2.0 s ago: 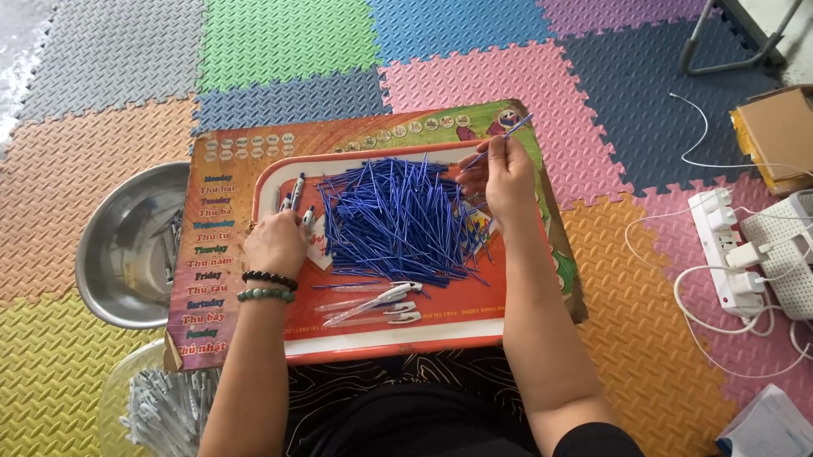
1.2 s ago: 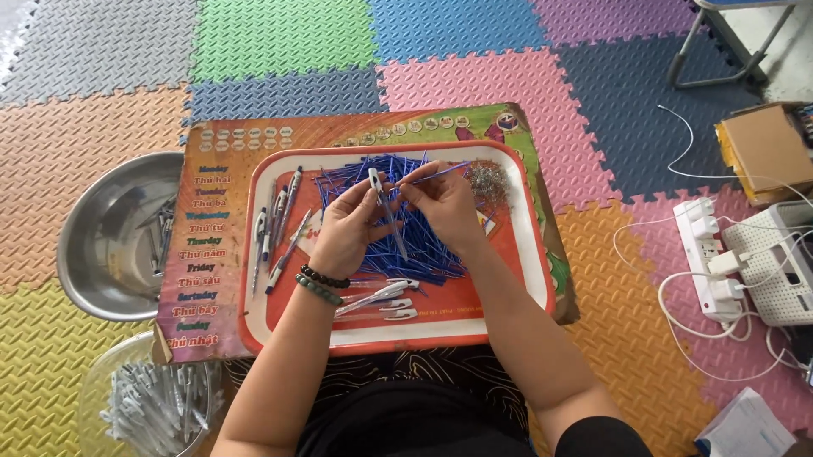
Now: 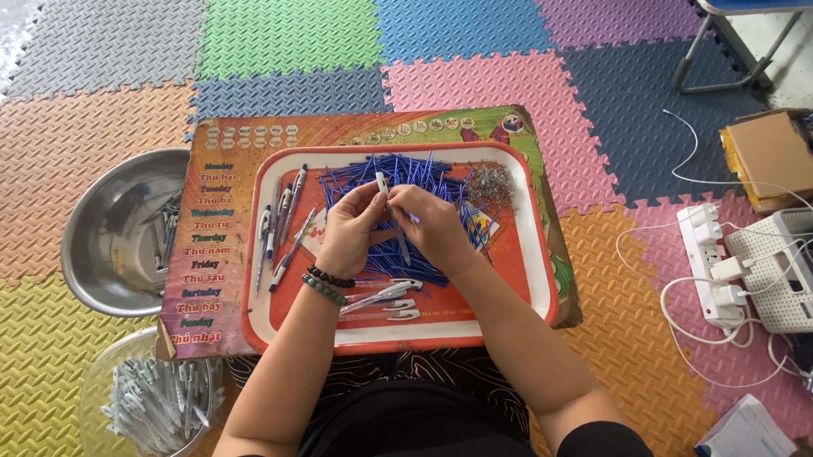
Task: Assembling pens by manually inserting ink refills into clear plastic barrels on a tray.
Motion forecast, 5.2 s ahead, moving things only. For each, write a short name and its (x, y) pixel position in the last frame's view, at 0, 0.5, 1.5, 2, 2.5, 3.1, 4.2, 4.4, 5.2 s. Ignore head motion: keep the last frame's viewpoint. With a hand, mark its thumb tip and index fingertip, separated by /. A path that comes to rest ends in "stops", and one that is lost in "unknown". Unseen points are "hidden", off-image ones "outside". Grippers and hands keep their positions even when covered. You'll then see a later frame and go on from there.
blue ink refill: (409, 211) (443, 170) (424, 205) (414, 201) (404, 197) (407, 199) (512, 146) (512, 140) (499, 143)
clear pen with white clip: (394, 218) (402, 233) (384, 237) (372, 217) (355, 233) (355, 234) (373, 271) (384, 284) (381, 289)
clear pen with white clip: (291, 249) (291, 249) (291, 249) (291, 249) (291, 249) (291, 249) (291, 249) (291, 249) (303, 228)
left hand: (379, 193)/(381, 182) (398, 211)/(403, 198) (378, 203)/(385, 186) (372, 200)/(384, 200) (371, 204)/(380, 200) (373, 208)/(382, 203) (394, 274)/(388, 269) (396, 288)/(396, 282) (286, 258)/(283, 257)
right hand: (390, 206)/(389, 206) (414, 177)/(415, 186) (406, 194)/(416, 190) (398, 192)/(388, 205) (421, 178)/(407, 186) (425, 181)/(413, 188) (500, 147)/(492, 157) (501, 143)/(492, 153) (487, 143)/(469, 158)

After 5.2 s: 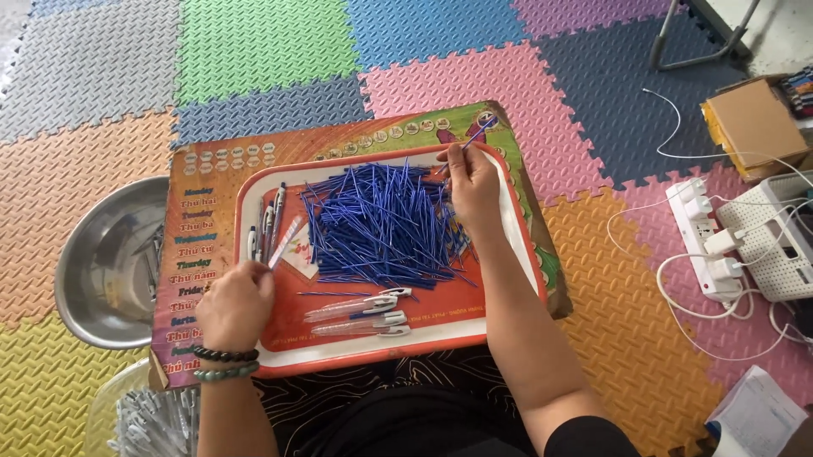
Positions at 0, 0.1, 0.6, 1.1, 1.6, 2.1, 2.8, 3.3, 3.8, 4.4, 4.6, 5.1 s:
blue ink refill: (467, 143) (465, 147) (449, 163) (404, 196) (404, 199) (402, 202) (403, 203) (404, 184) stops
clear pen with white clip: (282, 246) (273, 230) (355, 219) (366, 232) (366, 235) (367, 236) (355, 229) (382, 256) stops
left hand: (269, 278)/(267, 277) (262, 258)/(259, 253) (337, 191)/(337, 183) (350, 203)/(357, 191) (351, 210)/(356, 192) (353, 208)/(357, 192) (339, 203)/(342, 190) (381, 229)/(385, 212) stops
right hand: (455, 145)/(440, 161) (450, 149)/(437, 163) (424, 165)/(426, 163) (369, 207)/(374, 199) (366, 217)/(376, 207) (365, 219)/(375, 211) (388, 234)/(394, 178) (390, 189)/(395, 201) (392, 191)/(389, 196) (389, 197)/(386, 188) (390, 199)/(381, 180) (398, 184)/(392, 178)

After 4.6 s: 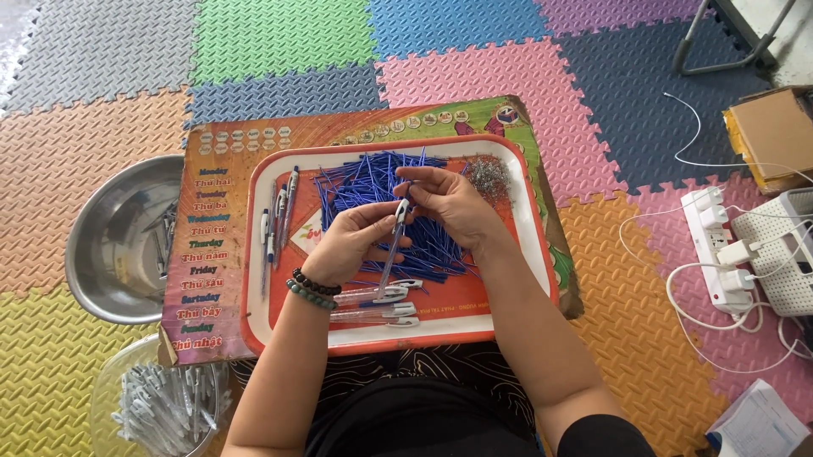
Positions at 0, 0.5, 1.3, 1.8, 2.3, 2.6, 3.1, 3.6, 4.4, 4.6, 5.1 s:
blue ink refill: (419, 173) (417, 173) (420, 178) (399, 190) (399, 196) (398, 199) (500, 137) (512, 145) (530, 135) (540, 133) (505, 137)
clear pen with white clip: (394, 245) (393, 246) (388, 255) (372, 230) (361, 232) (370, 241) (379, 262) (371, 280) stops
left hand: (391, 218)/(401, 204) (392, 219)/(401, 204) (393, 225)/(403, 210) (371, 204)/(382, 196) (367, 204)/(379, 199) (373, 208)/(385, 201) (397, 257)/(401, 241) (394, 287)/(395, 272) (281, 198)/(281, 189) (279, 212)/(281, 204) (301, 215)/(297, 203)
right hand: (408, 188)/(399, 168) (417, 173)/(410, 167) (432, 167)/(432, 148) (405, 179)/(396, 175) (405, 189)/(401, 179) (401, 193)/(407, 167) (499, 136)/(504, 131) (517, 142)/(515, 142) (534, 132)/(531, 132) (541, 131)/(537, 130) (503, 136)/(505, 133)

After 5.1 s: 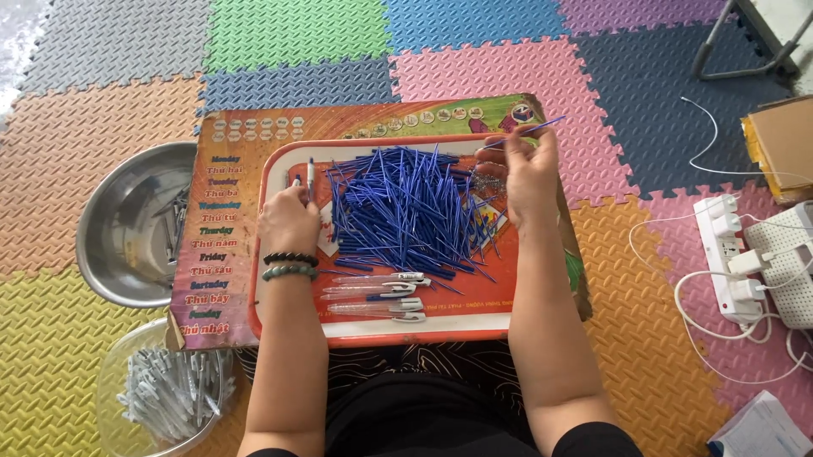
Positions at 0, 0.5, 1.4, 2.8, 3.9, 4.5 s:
blue ink refill: (522, 133) (443, 160) (429, 176) (432, 167) stops
clear pen with white clip: (310, 190) (393, 213) (396, 210) (413, 234) stops
left hand: (311, 205)/(307, 193) (391, 205)/(387, 171) (397, 203)/(386, 168) (415, 234)/(416, 202) stops
right hand: (520, 132)/(522, 130) (414, 176)/(421, 169) (395, 191)/(407, 184) (418, 174)/(425, 188) stops

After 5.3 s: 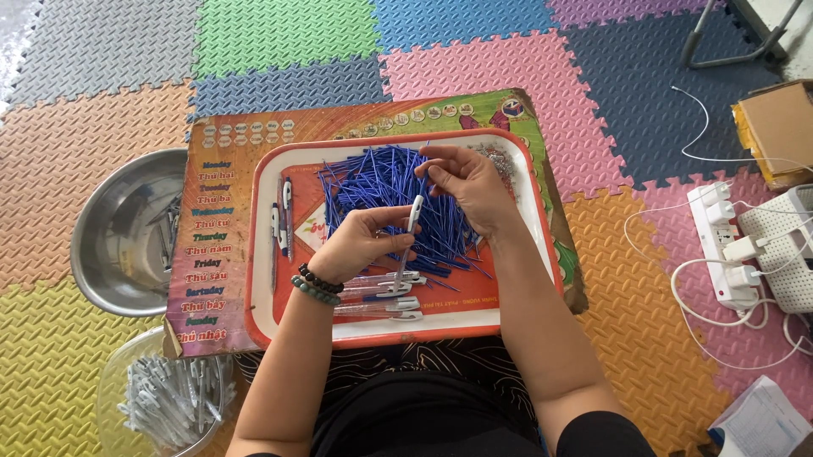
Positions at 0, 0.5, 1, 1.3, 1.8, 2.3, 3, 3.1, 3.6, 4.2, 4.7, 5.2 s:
blue ink refill: (426, 169) (429, 172) (420, 172) (399, 201) (408, 191) (405, 192) (506, 148) (510, 146) (532, 131) (440, 163) (438, 160) (423, 174)
clear pen with white clip: (408, 240) (405, 244) (394, 243) (368, 230) (357, 235) (351, 231) (372, 265) (371, 269) stops
clear pen with white clip: (288, 218) (288, 218) (288, 218) (288, 218) (288, 218) (288, 218) (288, 218) (288, 218) (294, 209) (299, 201) (381, 208) (387, 212)
left hand: (409, 242)/(412, 208) (407, 244)/(411, 210) (398, 228)/(402, 190) (375, 208)/(388, 194) (368, 209)/(381, 200) (364, 206)/(377, 197) (393, 269)/(389, 258) (389, 274)/(389, 262) (314, 197)/(317, 184) (298, 209)/(296, 198) (377, 188)/(371, 166) (387, 205)/(371, 165)
right hand: (430, 165)/(424, 147) (438, 157)/(436, 146) (421, 170)/(413, 171) (402, 187)/(393, 198) (432, 164)/(413, 177) (428, 169)/(416, 174) (514, 135)/(511, 143) (519, 135)/(515, 144) (537, 124)/(524, 135) (429, 172)/(434, 163) (409, 178)/(419, 169) (392, 187)/(401, 182)

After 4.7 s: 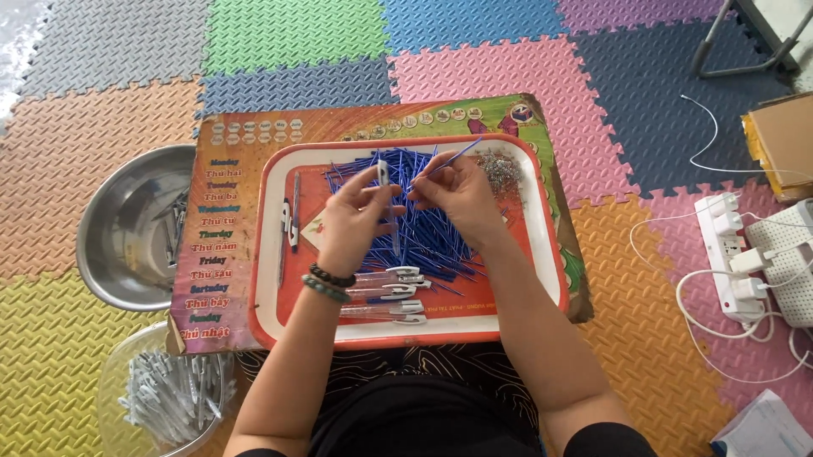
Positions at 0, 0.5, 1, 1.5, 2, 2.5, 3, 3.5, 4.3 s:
blue ink refill: (447, 161) (431, 175) (427, 181) (431, 164) stops
clear pen with white clip: (389, 208) (395, 212) (394, 211) (391, 209) (408, 231) (410, 240) (410, 240) (408, 242) (405, 245)
left hand: (385, 188)/(379, 166) (395, 206)/(379, 165) (395, 206)/(377, 166) (392, 203)/(376, 167) (408, 227)/(407, 190) (408, 238)/(414, 203) stops
right hand: (418, 179)/(428, 170) (400, 188)/(409, 183) (396, 189)/(405, 186) (394, 188)/(414, 148) (420, 168)/(423, 186) (425, 175)/(419, 169) (419, 176)/(425, 158) (425, 175)/(424, 148) (429, 176)/(425, 151)

